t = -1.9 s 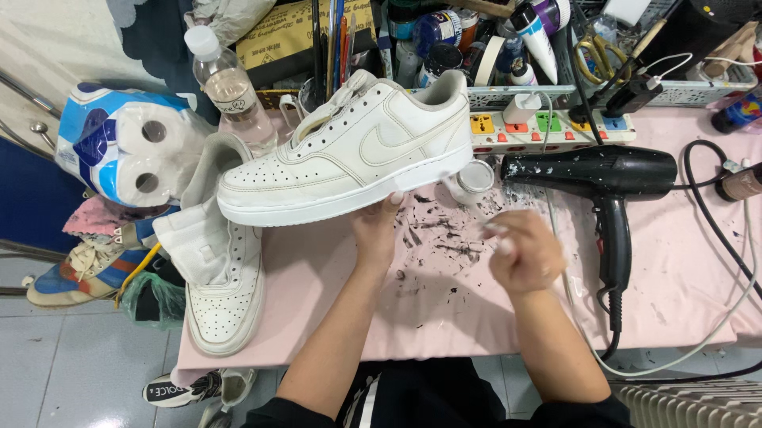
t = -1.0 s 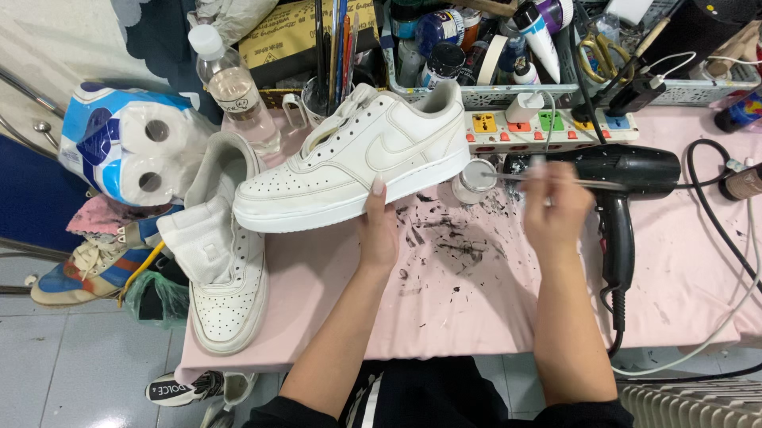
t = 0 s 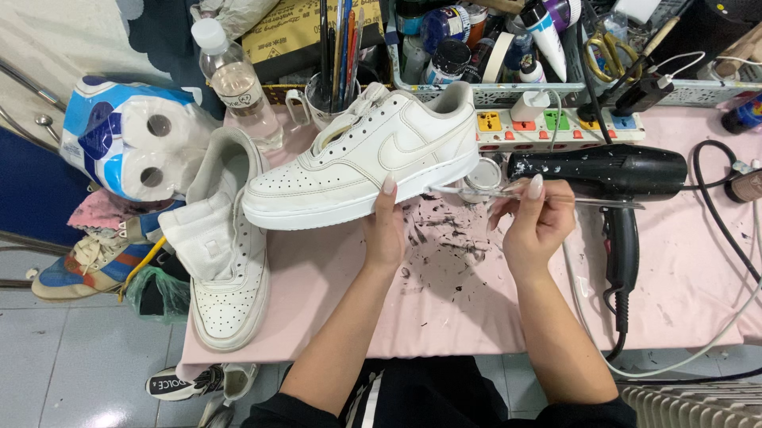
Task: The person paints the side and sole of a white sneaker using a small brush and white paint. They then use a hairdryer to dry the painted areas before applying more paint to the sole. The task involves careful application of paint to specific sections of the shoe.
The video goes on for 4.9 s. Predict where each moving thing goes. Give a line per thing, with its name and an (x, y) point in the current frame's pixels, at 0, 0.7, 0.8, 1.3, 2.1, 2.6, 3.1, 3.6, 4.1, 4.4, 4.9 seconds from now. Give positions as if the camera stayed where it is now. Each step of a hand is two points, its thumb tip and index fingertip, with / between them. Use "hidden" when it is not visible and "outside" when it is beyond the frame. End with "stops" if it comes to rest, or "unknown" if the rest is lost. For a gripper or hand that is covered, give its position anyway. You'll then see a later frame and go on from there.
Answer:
white Nike sneaker: (364, 158) (361, 160) (360, 160) (362, 161) (365, 161) (365, 161) (362, 160) (365, 155) (370, 155) (368, 153) (384, 111)
thin paintbrush: (536, 197) (525, 222) (550, 215) (525, 230) (531, 225) (509, 228) (545, 214) (578, 214) (554, 175) (530, 170) (611, 198)
left hand: (390, 184)/(377, 163) (388, 182)/(374, 165) (387, 184)/(371, 161) (387, 178)/(379, 168) (387, 183)/(370, 167) (384, 182)/(366, 166) (382, 183)/(367, 163) (383, 183)/(368, 162) (387, 185)/(371, 166) (388, 185)/(369, 165) (402, 144)/(384, 128)
right hand: (541, 186)/(535, 190) (519, 208)/(515, 205) (544, 199)/(533, 201) (521, 220)/(512, 219) (521, 210)/(511, 212) (507, 215)/(499, 215) (531, 203)/(524, 201) (578, 200)/(563, 203) (538, 164)/(541, 180) (505, 167)/(512, 171) (622, 191)/(613, 191)

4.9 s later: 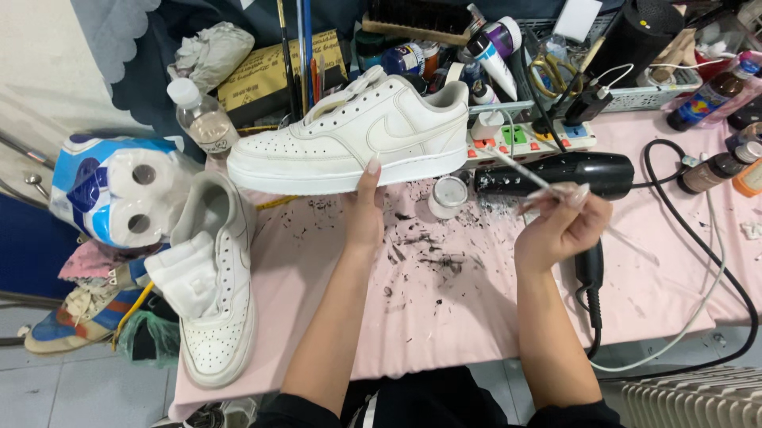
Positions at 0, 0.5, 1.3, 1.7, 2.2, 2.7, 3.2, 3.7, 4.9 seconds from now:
white Nike sneaker: (354, 139) (362, 140) (359, 140) (362, 141) (363, 141) (361, 142) (361, 145) (360, 136) (374, 143)
thin paintbrush: (568, 202) (559, 213) (519, 233) (542, 230) (556, 213) (517, 220) (529, 230) (603, 201) (568, 179)
left hand: (372, 169)/(356, 154) (369, 167)/(366, 152) (372, 171)/(356, 154) (372, 171)/(362, 152) (375, 171)/(360, 152) (382, 171)/(367, 153) (390, 173)/(369, 154) (371, 170)/(363, 152) (328, 170)/(361, 148)
right hand: (576, 196)/(569, 196) (543, 205)/(562, 205) (503, 218)/(521, 219) (530, 215)/(547, 217) (533, 198)/(548, 201) (504, 208)/(519, 207) (502, 208)/(516, 208) (600, 186)/(599, 195) (545, 165)/(552, 171)

